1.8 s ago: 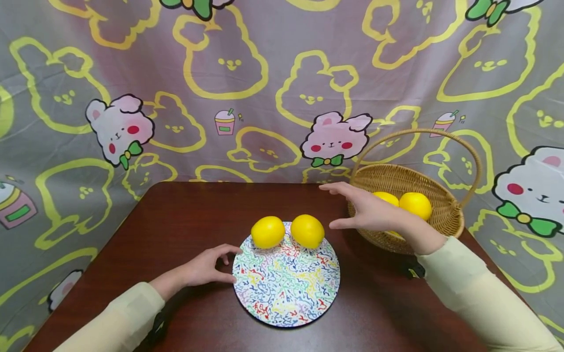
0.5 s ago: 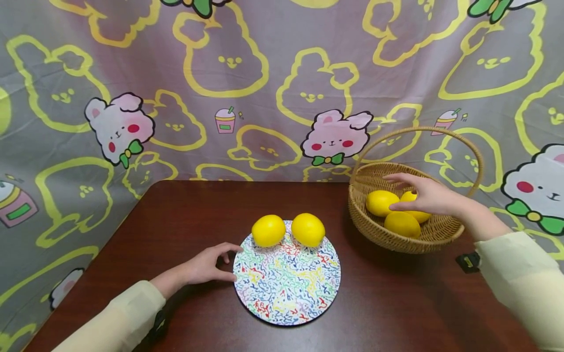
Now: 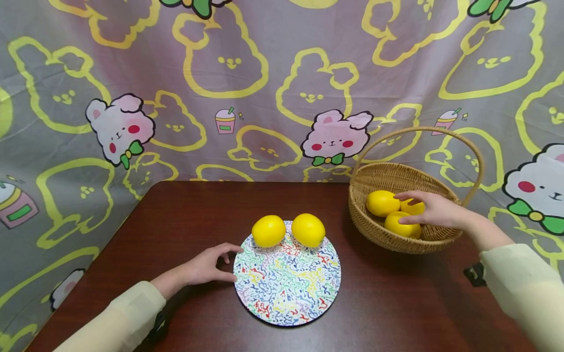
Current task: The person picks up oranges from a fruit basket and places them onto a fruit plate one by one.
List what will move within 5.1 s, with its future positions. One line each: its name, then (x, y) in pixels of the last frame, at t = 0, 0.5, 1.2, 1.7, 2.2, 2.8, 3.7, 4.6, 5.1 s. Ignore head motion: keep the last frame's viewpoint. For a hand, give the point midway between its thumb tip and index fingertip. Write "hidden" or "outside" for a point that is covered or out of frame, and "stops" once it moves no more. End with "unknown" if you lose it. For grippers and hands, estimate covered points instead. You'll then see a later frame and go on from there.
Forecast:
yellow citrus fruit: (402, 225) (402, 225) (401, 225) (398, 224) (395, 223) (397, 221) (400, 206) (389, 197) (376, 199)
right hand: (398, 209) (397, 217) (396, 220) (392, 222) (388, 223) (389, 221) (393, 203) (382, 192) (368, 196)

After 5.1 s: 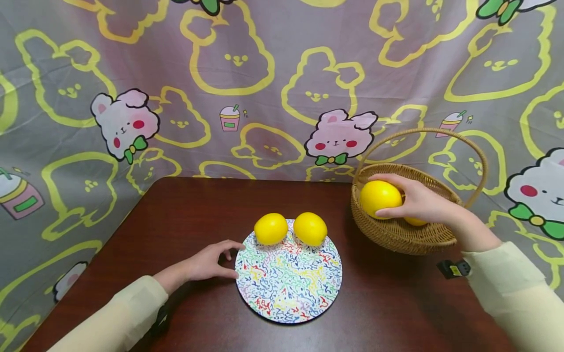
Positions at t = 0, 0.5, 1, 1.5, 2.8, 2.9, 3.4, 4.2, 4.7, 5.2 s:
yellow citrus fruit: (381, 199) (361, 207) (341, 217) (322, 228) (278, 261) (276, 263) (268, 266) stops
right hand: (372, 197) (353, 205) (333, 217) (314, 228) (269, 263) (267, 265) (259, 267) stops

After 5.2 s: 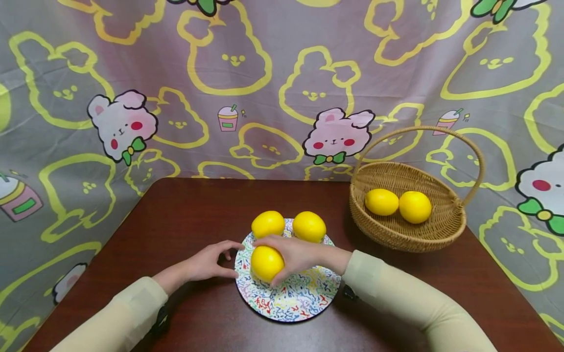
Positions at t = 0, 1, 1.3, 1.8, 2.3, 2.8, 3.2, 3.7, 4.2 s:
right hand: (261, 264) (267, 262) (271, 257) (293, 236) (320, 221) (352, 202) (372, 191) (381, 186) (382, 177)

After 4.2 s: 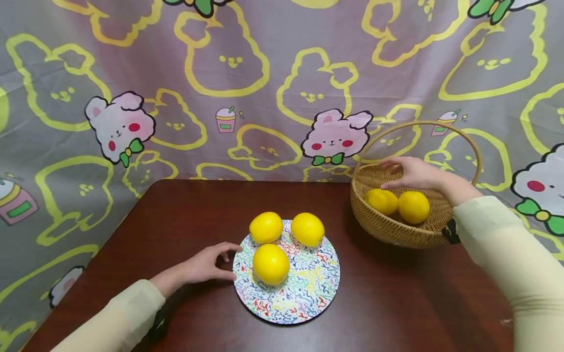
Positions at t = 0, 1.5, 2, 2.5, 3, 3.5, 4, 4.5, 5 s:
yellow citrus fruit: (382, 201) (382, 201) (380, 202) (380, 202) (375, 194) (376, 187) (382, 178) (393, 179) (396, 183)
right hand: (381, 178) (371, 192) (372, 201) (373, 202) (368, 193) (369, 187) (376, 177) (385, 178) (388, 183)

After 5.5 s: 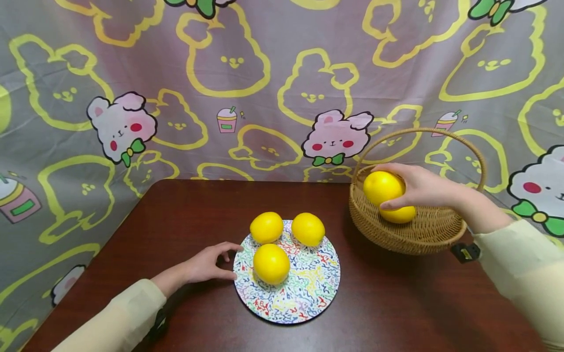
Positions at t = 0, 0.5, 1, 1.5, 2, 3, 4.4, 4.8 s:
yellow citrus fruit: (384, 189) (369, 204) (346, 226) (328, 243) (316, 254) (310, 261) (309, 268) (309, 268)
right hand: (377, 189) (362, 206) (339, 229) (321, 245) (311, 256) (303, 262) (308, 255) (311, 251)

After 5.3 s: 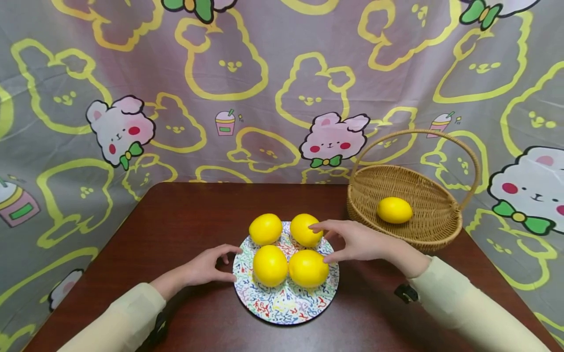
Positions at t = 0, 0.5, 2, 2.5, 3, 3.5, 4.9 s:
yellow citrus fruit: (395, 210) (395, 210) (395, 210) (395, 210) (395, 210) (395, 210) (390, 199)
right hand: (317, 245) (331, 227) (376, 178) (376, 179) (379, 188) (386, 201) (380, 201)

